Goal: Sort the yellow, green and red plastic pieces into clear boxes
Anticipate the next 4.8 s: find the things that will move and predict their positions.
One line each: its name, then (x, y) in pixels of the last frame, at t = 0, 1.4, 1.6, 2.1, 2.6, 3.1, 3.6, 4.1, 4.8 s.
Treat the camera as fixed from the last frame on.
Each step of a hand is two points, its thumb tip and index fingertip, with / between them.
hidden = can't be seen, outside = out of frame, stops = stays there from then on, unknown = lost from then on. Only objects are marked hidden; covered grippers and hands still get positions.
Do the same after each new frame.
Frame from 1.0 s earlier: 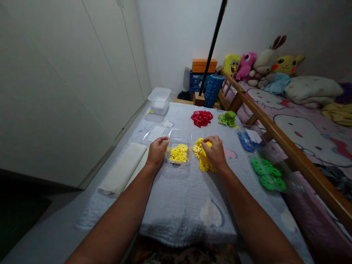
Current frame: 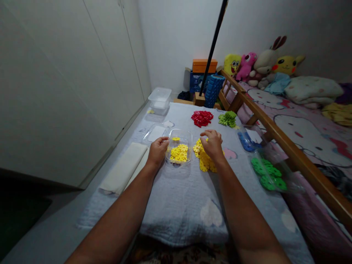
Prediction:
yellow plastic flower piece: hidden hidden hidden hidden (210, 155) (211, 153) (211, 152) (180, 143) hidden
right hand: (202, 138)/(199, 136) (189, 143)/(188, 143) (189, 143)/(186, 144) (204, 140)/(201, 139) (207, 162)/(206, 152) (209, 157)/(207, 151) (212, 154)/(211, 154) (183, 142)/(181, 142) (205, 148)/(203, 146)

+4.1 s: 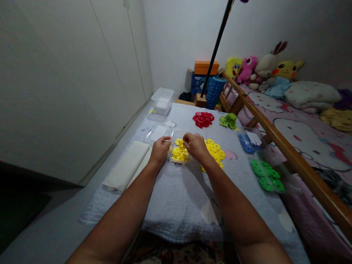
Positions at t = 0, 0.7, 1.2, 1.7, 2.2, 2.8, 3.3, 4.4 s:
yellow plastic flower piece: hidden (205, 168) (204, 163) (206, 159) (196, 149) hidden hidden hidden
yellow plastic flower piece: hidden hidden hidden hidden hidden hidden (204, 163) (186, 149)
right hand: (185, 142)/(183, 142) (206, 148)/(204, 147) (205, 165)/(204, 161) (207, 158)/(206, 158) (197, 147)/(197, 147) (199, 148)/(194, 149) (204, 166)/(205, 159) (190, 150)/(186, 149)

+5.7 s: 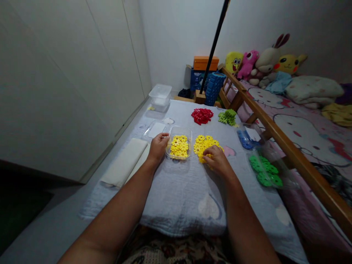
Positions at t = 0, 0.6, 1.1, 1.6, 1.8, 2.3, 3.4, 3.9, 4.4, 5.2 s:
yellow plastic flower piece: (202, 158) (183, 149) hidden hidden hidden hidden hidden hidden hidden hidden
yellow plastic flower piece: hidden hidden hidden (213, 166) (212, 164) (209, 161) (210, 156) hidden hidden hidden
yellow plastic flower piece: hidden hidden hidden hidden hidden hidden hidden (202, 157) (203, 147) (182, 151)
right hand: (204, 157)/(203, 157) (186, 148)/(184, 149) (196, 146)/(193, 146) (212, 161)/(213, 157) (211, 159)/(211, 158) (210, 164)/(210, 158) (209, 152)/(207, 153) (202, 160)/(202, 157) (205, 147)/(206, 147) (186, 152)/(181, 150)

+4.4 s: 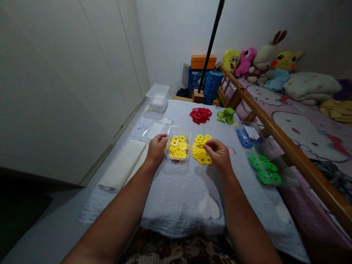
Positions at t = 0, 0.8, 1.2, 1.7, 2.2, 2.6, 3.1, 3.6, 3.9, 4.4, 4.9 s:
yellow plastic flower piece: (202, 147) (180, 151) hidden hidden hidden hidden hidden hidden hidden hidden hidden
yellow plastic flower piece: hidden hidden (203, 160) (202, 159) (190, 147) (183, 151) hidden hidden hidden hidden hidden
yellow plastic flower piece: hidden hidden hidden hidden hidden hidden hidden (204, 153) (207, 152) (201, 148) (183, 149)
right hand: (204, 146)/(204, 147) (185, 152)/(180, 150) (203, 152)/(202, 151) (203, 159)/(202, 158) (195, 148)/(196, 151) (187, 149)/(185, 151) (203, 148)/(201, 145) (201, 155)/(200, 149) (204, 155)/(204, 149) (202, 147)/(202, 148) (188, 147)/(185, 149)

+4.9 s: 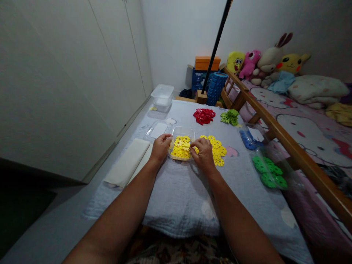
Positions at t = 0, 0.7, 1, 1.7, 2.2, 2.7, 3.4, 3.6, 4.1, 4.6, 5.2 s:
yellow plastic flower piece: hidden hidden (203, 151) (203, 147) (189, 146) (186, 147) hidden hidden hidden hidden hidden
yellow plastic flower piece: hidden hidden hidden hidden hidden hidden (208, 154) (209, 152) (207, 146) (188, 146) hidden
right hand: (192, 148)/(189, 149) (204, 147)/(203, 144) (200, 154)/(200, 150) (206, 146)/(205, 146) (193, 146)/(191, 147) (191, 146)/(189, 147) (205, 157)/(205, 150) (206, 155)/(206, 150) (209, 145)/(209, 146) (192, 144)/(190, 145) (204, 144)/(201, 143)

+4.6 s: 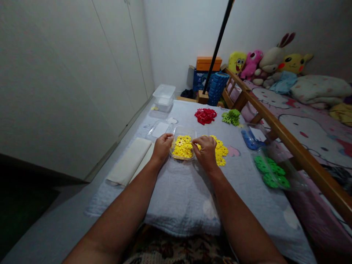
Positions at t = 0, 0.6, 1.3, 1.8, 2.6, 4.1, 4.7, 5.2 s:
yellow plastic flower piece: hidden hidden (206, 151) (192, 144) hidden hidden hidden hidden
yellow plastic flower piece: hidden hidden hidden hidden hidden (201, 149) (190, 146) (189, 147)
right hand: (193, 144)/(191, 145) (205, 144)/(203, 143) (206, 150)/(204, 150) (197, 145)/(195, 146) (202, 142)/(198, 141) (202, 148)/(200, 149) (194, 145)/(192, 146) (194, 145)/(192, 145)

